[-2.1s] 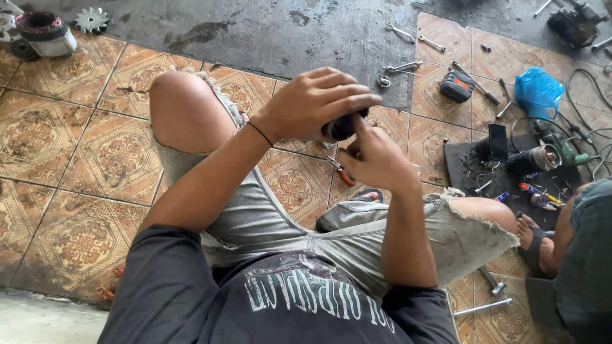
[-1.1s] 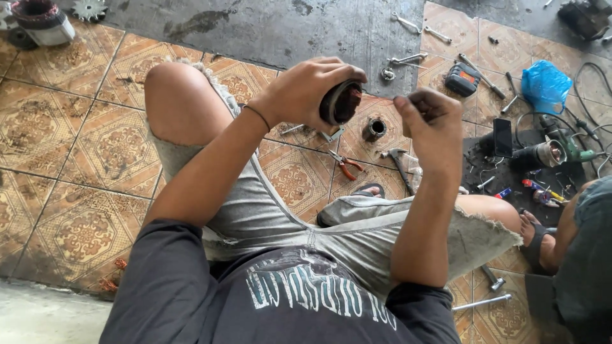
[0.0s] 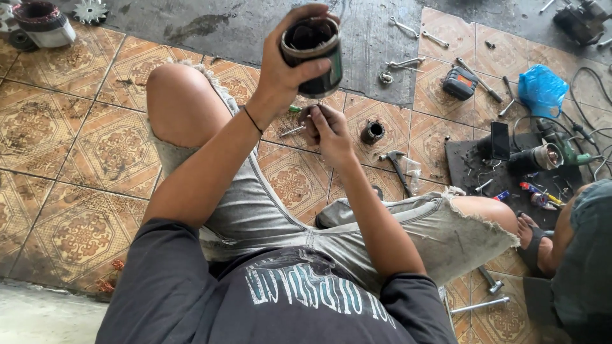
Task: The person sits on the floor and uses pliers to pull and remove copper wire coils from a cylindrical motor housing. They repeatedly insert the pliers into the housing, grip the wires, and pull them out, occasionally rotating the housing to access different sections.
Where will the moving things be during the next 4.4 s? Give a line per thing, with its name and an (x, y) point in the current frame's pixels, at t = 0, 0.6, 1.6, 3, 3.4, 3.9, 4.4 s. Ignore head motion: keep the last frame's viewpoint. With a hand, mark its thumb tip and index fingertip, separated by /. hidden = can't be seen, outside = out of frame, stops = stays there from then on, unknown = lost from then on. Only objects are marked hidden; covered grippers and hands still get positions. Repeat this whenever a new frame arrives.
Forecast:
black cylindrical motor housing: (313, 57) (305, 56) (344, 123) (343, 111) (342, 110) (337, 102) (329, 78)
thin copper wire strand: hidden hidden (342, 125) (353, 106) (353, 108) (349, 102) (337, 73)
left hand: (328, 67)/(322, 13) (333, 79)/(321, 20) (357, 155)/(371, 96) (352, 137)/(367, 86) (352, 136)/(366, 83) (345, 126)/(357, 75) (356, 106)/(347, 47)
right hand: (308, 114)/(297, 122) (312, 110)/(309, 94) (336, 121)/(335, 110) (355, 113)/(356, 110) (357, 115)/(357, 114) (351, 112)/(349, 102) (346, 110)/(346, 82)

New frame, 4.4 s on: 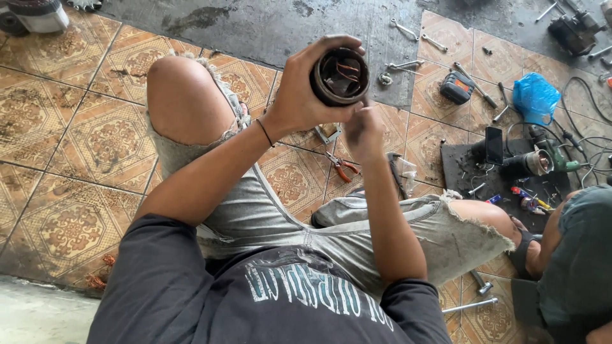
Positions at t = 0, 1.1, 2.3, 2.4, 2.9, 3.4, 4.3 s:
black cylindrical motor housing: (339, 76) (337, 74) (310, 50) (306, 49) (314, 49) (315, 52) (320, 56)
left hand: (365, 106)/(359, 46) (359, 96)/(352, 39) (313, 30)/(308, 37) (307, 28)/(303, 35) (316, 28)/(313, 34) (322, 33)/(313, 40) (311, 31)/(313, 38)
right hand: (351, 110)/(352, 82) (344, 101)/(328, 99) (322, 93)/(319, 84) (315, 92)/(312, 94) (329, 90)/(339, 74) (342, 85)/(341, 80) (350, 89)/(352, 111)

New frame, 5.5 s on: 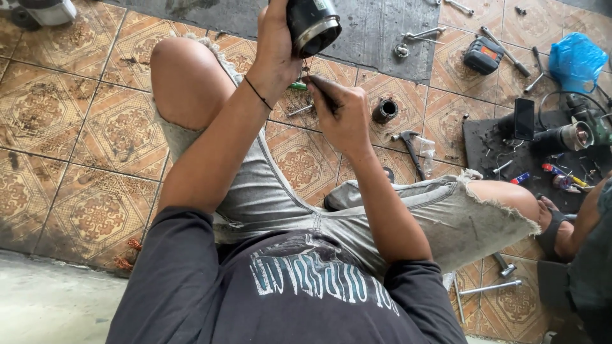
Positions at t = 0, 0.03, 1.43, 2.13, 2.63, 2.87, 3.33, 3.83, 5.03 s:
black cylindrical motor housing: (313, 24) (313, 23) (322, 27) (308, 20) (328, 23) (328, 32) (322, 36) (282, 6) (342, 88)
left hand: outside outside outside/(310, 5) outside outside (342, 20)/outside (347, 50)/outside outside (363, 120)/(369, 56)
right hand: (311, 89)/(304, 80) (312, 89)/(306, 80) (327, 71)/(330, 104) (317, 76)/(319, 61) (338, 71)/(323, 79) (346, 67)/(337, 78) (345, 76)/(337, 81) (326, 85)/(317, 79) (352, 79)/(356, 64)

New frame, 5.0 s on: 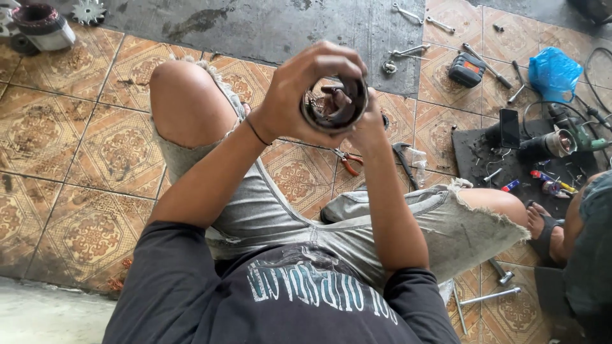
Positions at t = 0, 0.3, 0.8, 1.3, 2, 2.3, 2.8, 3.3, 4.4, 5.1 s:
black cylindrical motor housing: (334, 101) (342, 107) (349, 132) (337, 120) (337, 88) (334, 85) (343, 95) (333, 87) (337, 87) (310, 47)
thin copper wire strand: hidden hidden hidden hidden (341, 105) (340, 98) (353, 101) (384, 88) (357, 87) (314, 87)
left hand: (355, 131)/(357, 71) (359, 135)/(368, 82) (361, 127)/(374, 126) (356, 114)/(368, 112) (344, 109)/(360, 66) (344, 104)/(358, 66) (347, 118)/(366, 76) (343, 116)/(356, 65) (341, 117)/(359, 66) (321, 37)/(312, 11)
right hand: (343, 93)/(346, 79) (401, 119)/(383, 109) (334, 153)/(343, 171) (327, 140)/(329, 133) (344, 112)/(341, 110) (344, 102)/(341, 110) (361, 100)/(376, 128) (422, 87)/(420, 107) (364, 97)/(361, 90) (368, 78)/(373, 56)

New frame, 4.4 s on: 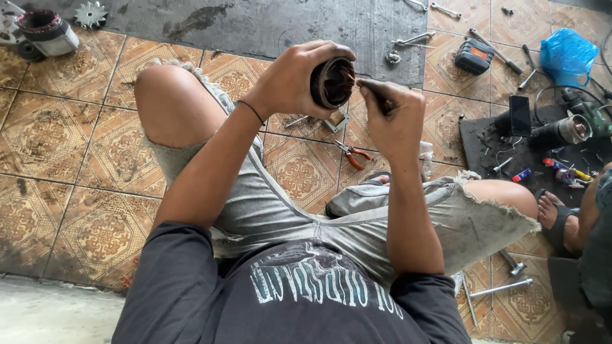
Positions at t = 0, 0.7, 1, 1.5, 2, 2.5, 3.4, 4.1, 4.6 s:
black cylindrical motor housing: (332, 82) (302, 42) (298, 40) (212, 10) (278, 26) (302, 44) (304, 45) (289, 30) (309, 41)
thin copper wire strand: (352, 80) (309, 83) (293, 84) (346, 55) (334, 62) (321, 69) (313, 74) hidden hidden
left hand: (337, 112)/(353, 59) (312, 31)/(303, 5) (302, 20)/(296, 15) outside outside/(273, 9) (306, 20)/(300, 30) (285, 13)/(304, 31) (269, 0)/(291, 14) (303, 15)/(307, 28)
right hand: (359, 91)/(356, 84) (365, 71)/(370, 48) (288, 105)/(326, 58) (405, 97)/(401, 110) (343, 81)/(351, 47) (324, 80)/(319, 78) (321, 93)/(318, 82) (365, 87)/(366, 63) (324, 75)/(325, 93)

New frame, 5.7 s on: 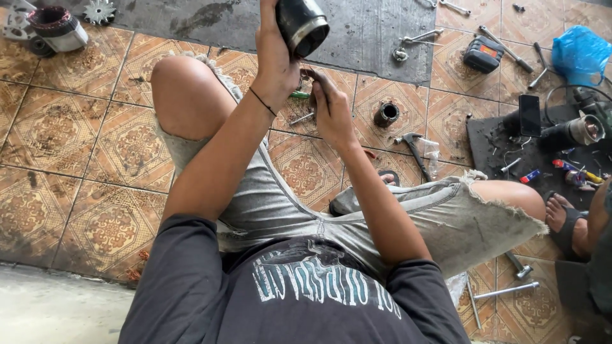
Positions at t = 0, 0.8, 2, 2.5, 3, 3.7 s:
black cylindrical motor housing: (301, 25) (314, 28) (351, 108) (355, 97) (361, 102) (357, 88)
left hand: outside/(300, 6) (306, 8)/(311, 7) (363, 131)/(373, 84) (370, 97)/(379, 78) (370, 90)/(385, 85) (370, 83)/(378, 65)
right hand: (315, 87)/(305, 76) (321, 81)/(318, 81) (361, 95)/(356, 90) (365, 137)/(355, 116) (334, 138)/(343, 121) (336, 117)/(342, 97)

